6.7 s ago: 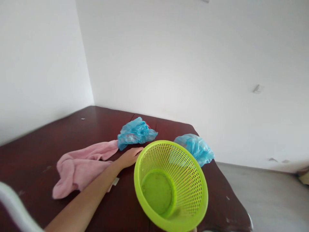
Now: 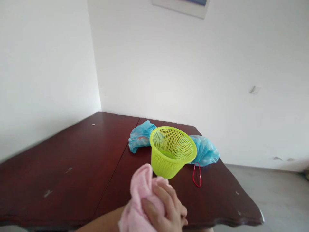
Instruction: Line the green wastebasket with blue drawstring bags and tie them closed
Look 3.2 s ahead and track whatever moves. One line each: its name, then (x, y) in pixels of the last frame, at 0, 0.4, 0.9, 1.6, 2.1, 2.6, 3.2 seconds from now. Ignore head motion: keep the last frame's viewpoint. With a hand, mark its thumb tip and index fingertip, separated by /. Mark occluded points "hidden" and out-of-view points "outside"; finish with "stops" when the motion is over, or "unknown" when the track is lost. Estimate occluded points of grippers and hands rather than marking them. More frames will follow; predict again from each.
pink towel: (143, 201) (105, 169) stops
left hand: (183, 213)/(184, 211) (181, 212)/(173, 209) (181, 206)/(176, 208) (185, 204)/(179, 205) (200, 164)/(195, 161) (200, 165)/(197, 165) (202, 172)/(201, 165)
right hand: (148, 209)/(145, 200) (104, 184)/(104, 163) (183, 218)/(174, 212) (188, 157)/(189, 155) (205, 158)/(199, 154) (203, 167)/(203, 172) (214, 166)/(213, 169)

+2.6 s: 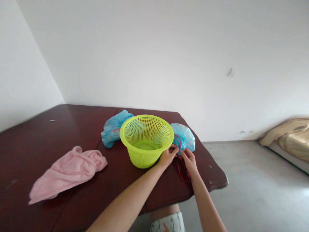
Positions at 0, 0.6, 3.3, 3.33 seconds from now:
blue drawstring bag: (182, 139) (183, 140) (192, 154) (192, 154)
left hand: (179, 148)/(176, 149) (180, 155)/(180, 149) (184, 153)/(186, 155) (185, 155)/(186, 156)
right hand: (181, 150)/(182, 154) (191, 148)/(191, 151) (186, 169)/(191, 160) (189, 168)/(192, 161)

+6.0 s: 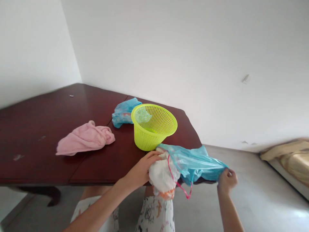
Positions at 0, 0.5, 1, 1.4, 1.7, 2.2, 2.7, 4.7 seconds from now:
blue drawstring bag: (194, 164) (190, 167) (192, 170) (191, 163) (189, 161) (186, 159) (187, 154) (187, 153)
white and orange plastic bag: (163, 174) (133, 143) (106, 114) (87, 94) (99, 105) (116, 109) (116, 108) (127, 108)
right hand: (225, 168)/(226, 170) (215, 161)/(215, 161) (179, 159)/(183, 150) (177, 149)/(183, 145) (176, 148)/(182, 145) (174, 146)/(179, 143) (174, 141)/(181, 140) (171, 123)/(170, 124)

